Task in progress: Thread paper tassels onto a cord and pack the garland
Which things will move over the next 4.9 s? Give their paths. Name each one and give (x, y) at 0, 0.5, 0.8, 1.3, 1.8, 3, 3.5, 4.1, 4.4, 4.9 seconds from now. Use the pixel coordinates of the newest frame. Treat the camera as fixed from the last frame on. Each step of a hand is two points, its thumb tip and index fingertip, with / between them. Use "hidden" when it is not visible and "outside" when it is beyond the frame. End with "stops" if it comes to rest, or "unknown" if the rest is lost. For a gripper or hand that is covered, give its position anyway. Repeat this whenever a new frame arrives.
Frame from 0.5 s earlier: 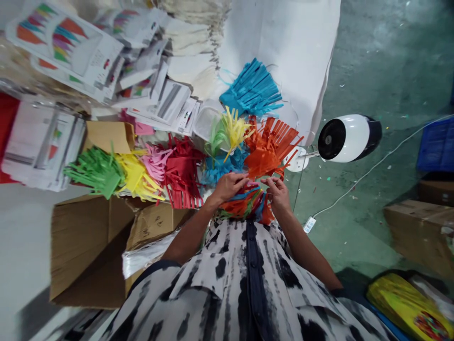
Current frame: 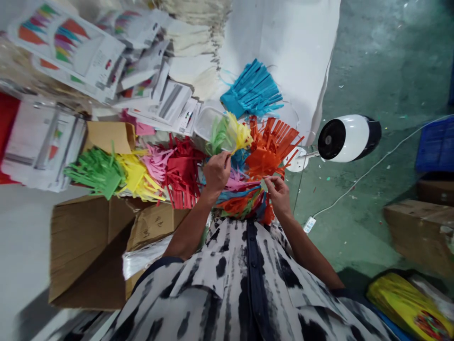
yellow paper tassel: (238, 134) (249, 178) (249, 182) (247, 180) (248, 179) (254, 180) (253, 181) (247, 184) (248, 184) (245, 179)
left hand: (231, 158)/(233, 156) (253, 182)/(253, 177) (252, 179)/(251, 178) (248, 177)/(248, 176) (250, 182)/(249, 179) (252, 174)/(250, 184) (251, 179)/(249, 183) (252, 182)/(251, 183) (248, 178)/(248, 180) (251, 182)/(252, 181)
right hand: (267, 179)/(266, 182) (253, 186)/(253, 187) (256, 184)/(256, 188) (251, 188)/(252, 189) (251, 185)/(253, 188) (249, 183)/(254, 189) (249, 184)/(253, 188) (249, 186)/(249, 189) (249, 186)/(252, 185) (247, 186)/(247, 184)

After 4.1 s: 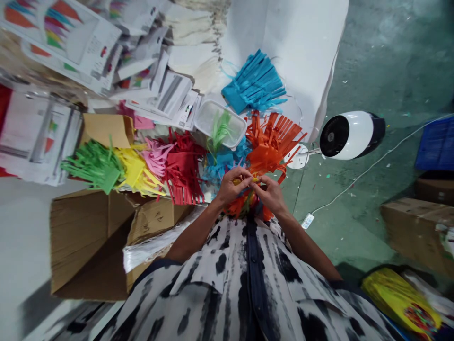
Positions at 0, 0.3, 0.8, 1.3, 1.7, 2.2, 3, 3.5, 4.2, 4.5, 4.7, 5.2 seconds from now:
yellow paper tassel: (248, 180) (249, 180) (246, 175) (240, 173) (234, 181) (234, 181) hidden hidden hidden hidden hidden hidden
light green paper tassel: (221, 130) (221, 130) (221, 130) (221, 130) (221, 130) (218, 127) (235, 172) (241, 171) (243, 181) (241, 184) (241, 184) (241, 179)
left hand: (253, 179)/(252, 180) (249, 174)/(249, 176) (253, 178)/(253, 177) (254, 186)/(252, 188) (218, 160)/(224, 157) (220, 150)/(220, 155) (250, 179)/(245, 178) (251, 180)/(250, 159) (250, 172)/(252, 173) (248, 170)/(246, 170) (251, 174)/(248, 175) (246, 175)/(246, 175)
right hand: (250, 183)/(250, 186) (250, 183)/(253, 181) (248, 182)/(248, 180) (259, 177)/(257, 178) (255, 180)/(255, 183) (253, 183)/(254, 186) (251, 177)/(250, 178) (251, 178)/(250, 180) (251, 181)/(249, 183) (244, 184)/(244, 185) (247, 181)/(247, 183) (248, 177)/(249, 180)

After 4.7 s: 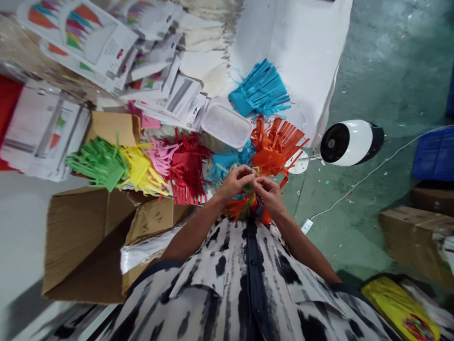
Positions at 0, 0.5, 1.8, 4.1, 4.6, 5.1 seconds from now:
light green paper tassel: (248, 185) (248, 180) (239, 175) hidden hidden hidden
right hand: (253, 182)/(252, 185) (254, 179)/(253, 182) (260, 181)/(261, 182) outside (352, 219)/(351, 220) (328, 162)/(321, 153)

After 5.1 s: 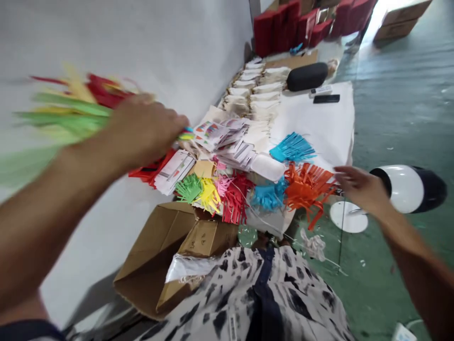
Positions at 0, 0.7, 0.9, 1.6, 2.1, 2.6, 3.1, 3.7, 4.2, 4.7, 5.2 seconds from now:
multicolored paper tassel garland on white cord: (89, 114) (217, 190) (234, 194) (268, 246) (275, 239) (273, 239) (260, 240) (220, 224) (212, 202) (198, 185) (227, 197)
left hand: (184, 129)/(185, 128) (240, 171)/(244, 166) (258, 180)/(258, 173) (273, 244)/(281, 235) (285, 234)/(285, 221) (285, 245)/(283, 237) (271, 245)/(267, 236) (230, 231)/(230, 225) (216, 201)/(228, 194) (207, 184)/(206, 189) unknown
right hand: (335, 174)/(333, 172) (263, 189)/(258, 176) (252, 189)/(251, 193) (271, 211)/(276, 217) (271, 210)/(281, 217) (273, 219)/(277, 220) (262, 219)/(264, 219) (224, 205)/(228, 198) (221, 204)/(224, 209) (234, 216)/(237, 224) (224, 210)/(228, 220)

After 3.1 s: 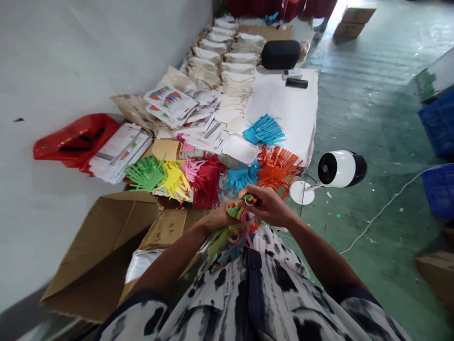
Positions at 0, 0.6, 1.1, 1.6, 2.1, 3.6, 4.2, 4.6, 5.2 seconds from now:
multicolored paper tassel garland on white cord: (237, 225) (185, 213) (174, 188) (152, 170) (193, 183) (140, 186) (183, 215) (164, 209) (175, 210)
left hand: (248, 227)/(243, 219) (203, 220)/(203, 213) (184, 188)/(198, 179) (171, 168)/(169, 175) unknown
right hand: (240, 204)/(241, 204) (195, 192)/(200, 184) (190, 191)/(194, 197) (207, 203)/(210, 211) (194, 197)/(200, 208) (171, 218)/(173, 221) (193, 199)/(197, 206) (190, 201)/(193, 208) (190, 209)/(191, 213)

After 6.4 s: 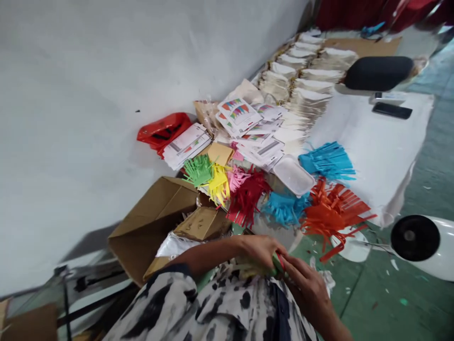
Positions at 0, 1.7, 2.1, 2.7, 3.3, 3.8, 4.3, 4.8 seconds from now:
multicolored paper tassel garland on white cord: (273, 265) hidden (347, 244) stops
printed garland packaging card: hidden hidden (182, 144) (177, 135) (230, 171) (251, 215) (267, 234) (269, 248)
left hand: (278, 275)/(281, 267) (205, 182)/(206, 185) (190, 153)/(192, 150) (168, 134)/(169, 138) (209, 201)/(217, 182) (255, 189)/(256, 176) (271, 205)/(274, 200) (275, 213)/(271, 207)

